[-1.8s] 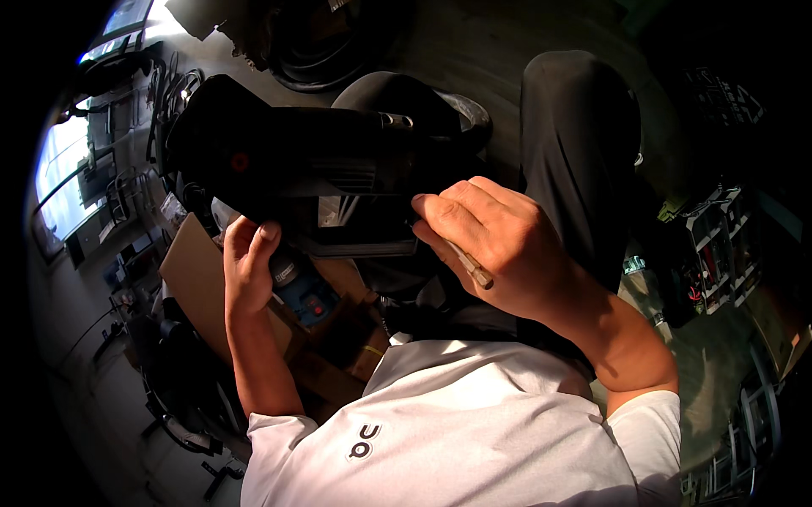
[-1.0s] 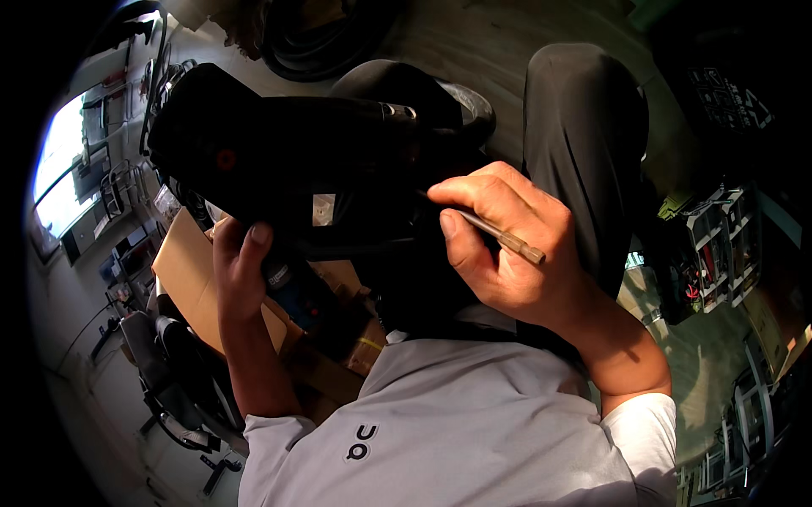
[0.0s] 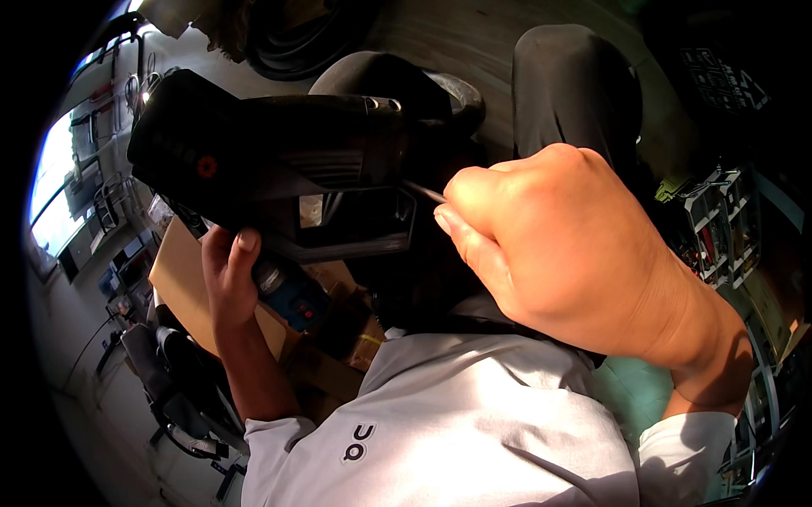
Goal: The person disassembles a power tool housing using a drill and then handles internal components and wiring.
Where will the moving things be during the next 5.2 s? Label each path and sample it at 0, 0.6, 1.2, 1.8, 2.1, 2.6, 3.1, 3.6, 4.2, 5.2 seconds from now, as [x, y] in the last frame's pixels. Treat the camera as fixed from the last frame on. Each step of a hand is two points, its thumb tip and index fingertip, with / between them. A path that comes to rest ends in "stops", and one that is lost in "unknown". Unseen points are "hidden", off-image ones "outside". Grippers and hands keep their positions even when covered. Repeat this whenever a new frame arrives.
black power tool housing: [273, 165] [270, 163] [272, 157] [282, 131] [474, 49] [605, 138] stops
long metal screwdriver bit: [428, 193] [421, 195] [427, 207] [577, 206] [703, 236] [295, 452] outside outside outside [272, 494]
blue cordless drill: [292, 297] [292, 297] [292, 297] [292, 297] [292, 297] [292, 297] [518, 310] [660, 389] [654, 377] [626, 382]
left hand: [249, 234]/[257, 216] [242, 233]/[245, 212] [247, 227]/[255, 219] [312, 199]/[315, 199] [493, 182]/[412, 167] outside/[525, 404] outside outside outside outside
right hand: [470, 219]/[509, 232] [479, 233]/[487, 230] [460, 244]/[515, 249] [631, 219]/[654, 255] [731, 291]/[700, 282] [534, 459]/[539, 398] [438, 379]/[451, 329] [550, 447]/[543, 420] [566, 455]/[541, 347] [565, 473]/[501, 437]

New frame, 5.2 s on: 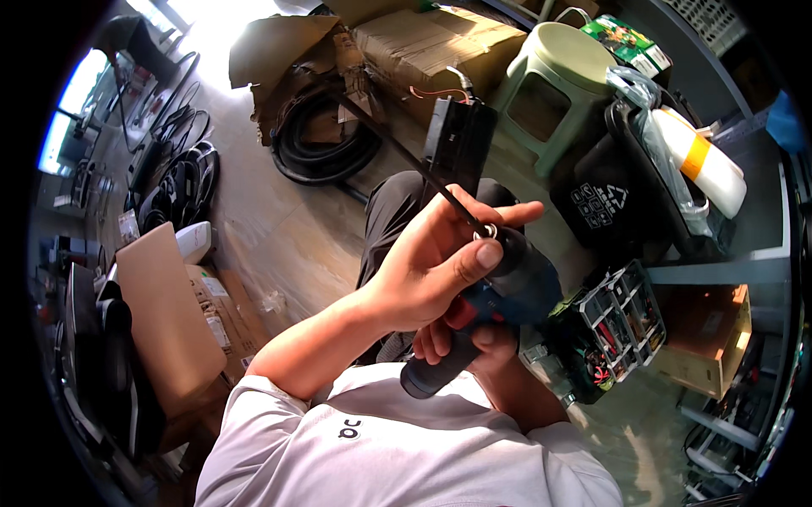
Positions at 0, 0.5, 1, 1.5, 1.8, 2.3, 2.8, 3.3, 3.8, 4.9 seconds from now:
long metal screwdriver bit: [416, 165] [510, 200] [568, 227] [576, 228] [568, 229] [532, 250] [529, 245] [528, 243] [529, 246] [526, 249]
blue cordless drill: [510, 289] [497, 287] [486, 305] [476, 321] stops
left hand: [491, 244]/[496, 222] [517, 253]/[502, 243] [520, 275]/[518, 255] [525, 275]/[520, 254] [522, 272]/[518, 247] [528, 275]/[522, 255] [527, 269]/[529, 249] [526, 273]/[527, 258] stops
right hand: [493, 335]/[444, 315] [489, 301]/[488, 312] [545, 225]/[548, 232] [549, 223]/[548, 234] [542, 224]/[546, 227] [606, 225]/[567, 240] [594, 215]/[566, 234] [595, 217]/[565, 236] [608, 223]/[572, 244] [587, 229]/[556, 241]

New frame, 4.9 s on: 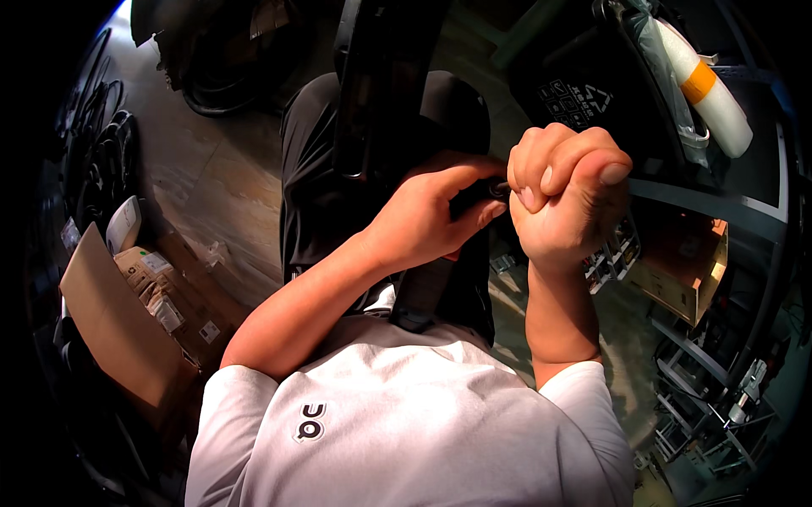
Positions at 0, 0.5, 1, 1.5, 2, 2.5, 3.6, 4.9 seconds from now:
long metal screwdriver bit: [502, 188] hidden hidden hidden hidden hidden [562, 158] [357, 123]
blue cordless drill: [434, 269] [432, 268] [429, 266] [426, 271] [427, 283] [427, 285] [432, 272] [532, 214]
left hand: [498, 210]/[499, 177] [496, 204]/[497, 182] [492, 202]/[491, 179] [491, 204]/[495, 177] [488, 205]/[489, 189] [495, 211]/[497, 182] [497, 205]/[501, 177] [461, 237]/[466, 155]
right hand: [612, 168]/[551, 174] [605, 156]/[548, 168] [591, 147]/[537, 168] [596, 146]/[540, 166] [590, 164]/[538, 178] [583, 178]/[535, 180] [539, 159]/[516, 156] [532, 265]/[480, 216]

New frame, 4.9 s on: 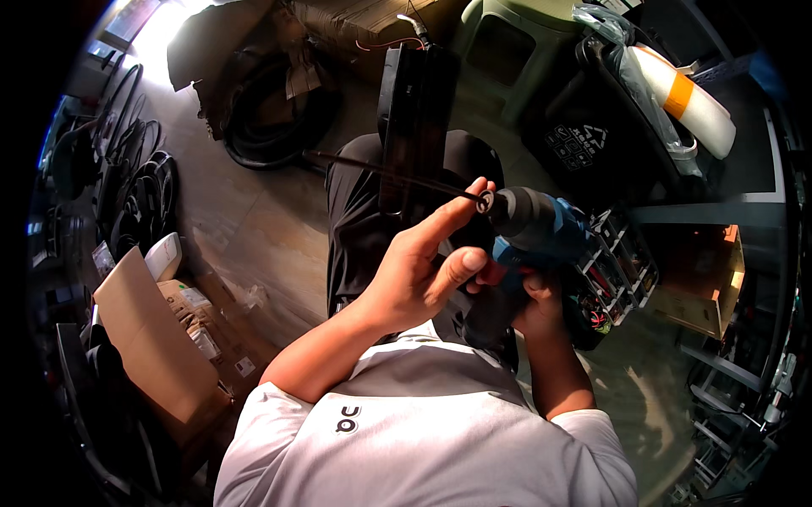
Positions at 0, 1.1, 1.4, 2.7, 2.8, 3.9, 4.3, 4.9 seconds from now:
black power tool housing: [414, 120] [279, 129] [270, 159] [283, 149] [278, 150] [285, 144] stops
long metal screwdriver bit: [396, 175] [414, 220] [377, 210] [320, 190] [316, 192] [324, 184] [326, 184] [330, 180]
blue cordless drill: [535, 238] [540, 281] [485, 253] [393, 254] [389, 256] [404, 233] [405, 226] [412, 210]
left hand: [477, 254]/[477, 194] [294, 205]/[282, 211] [282, 209]/[275, 212] [286, 201]/[283, 202] [286, 202]/[282, 203] [296, 200]/[287, 200] [300, 202]/[290, 199] [302, 201]/[293, 197]
right hand: [538, 277]/[495, 246] [506, 326]/[497, 264] [451, 300]/[446, 247] [396, 275]/[374, 196] [396, 271]/[374, 195] [399, 236]/[377, 180] [391, 242]/[378, 171] [403, 264]/[386, 162]

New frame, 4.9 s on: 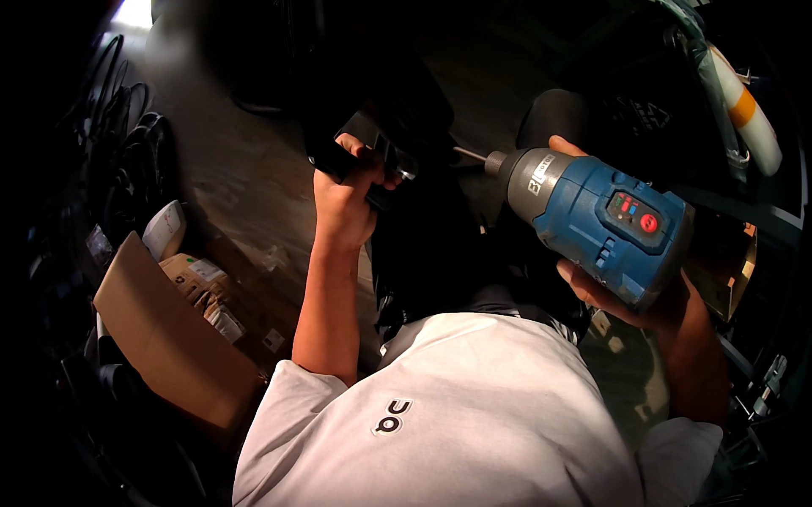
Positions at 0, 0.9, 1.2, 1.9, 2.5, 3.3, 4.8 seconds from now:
black power tool housing: [362, 82] [364, 84] [361, 83] [338, 87] [333, 82] [323, 88] [316, 83]
long metal screwdriver bit: [469, 153] [464, 155] [474, 153] [488, 178] [478, 172] [469, 164] [453, 173]
blue cordless drill: [596, 222] [593, 245] [598, 229] [604, 259] [576, 250] [579, 253] [562, 278]
left hand: [376, 162]/[364, 157] [375, 159]/[363, 156] [371, 158]/[358, 157] [352, 159]/[344, 166] [353, 156]/[342, 164] [354, 156]/[342, 165] [345, 158]/[334, 170]
right hand: [560, 272]/[579, 158] [560, 294]/[573, 183] [566, 298]/[578, 191] [566, 297]/[576, 203] [544, 280]/[545, 189] [576, 235]/[538, 173] [545, 262]/[524, 182]

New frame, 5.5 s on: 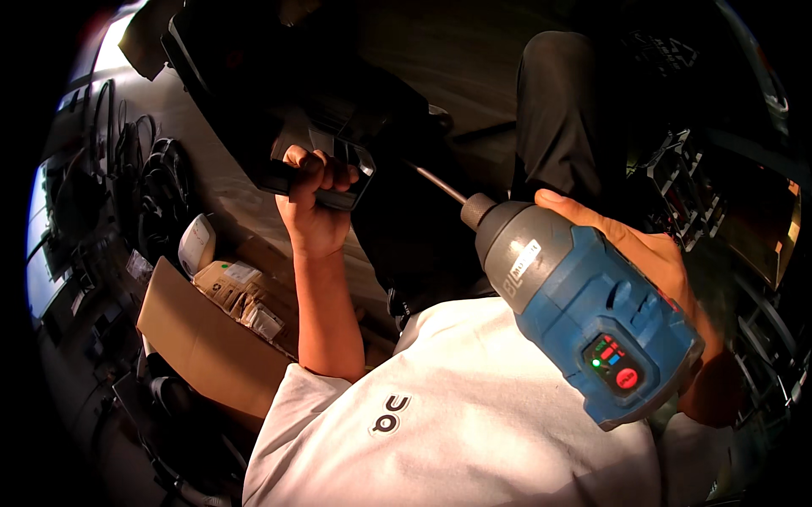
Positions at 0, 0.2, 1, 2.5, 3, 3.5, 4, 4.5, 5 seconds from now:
black power tool housing: [264, 95] [264, 96] [264, 108] [272, 104] [260, 115] [261, 125] [262, 133] [257, 120] [258, 117]
long metal screwdriver bit: [439, 184] [508, 152] hidden [445, 105] [486, 123] [449, 62] [476, 54] [488, 118] hidden
blue cordless drill: [586, 311] [651, 276] [577, 230] [589, 226] [622, 226] [496, 64] [547, 70] [619, 176] [562, 238]
left hand: [315, 162]/[306, 176] [316, 167]/[305, 176] [312, 178]/[303, 149] [326, 178]/[312, 126] [315, 192]/[301, 137] [319, 194]/[294, 139] [322, 200]/[306, 166] [317, 195]/[298, 136] [318, 193]/[310, 146]
right hand: [566, 267]/[548, 193] [595, 277]/[592, 207] [559, 207]/[531, 112] [586, 206]/[539, 94] [580, 256]/[577, 165] [485, 86]/[486, 88] [535, 88]/[527, 92] [590, 238]/[572, 180] [554, 214]/[529, 125]

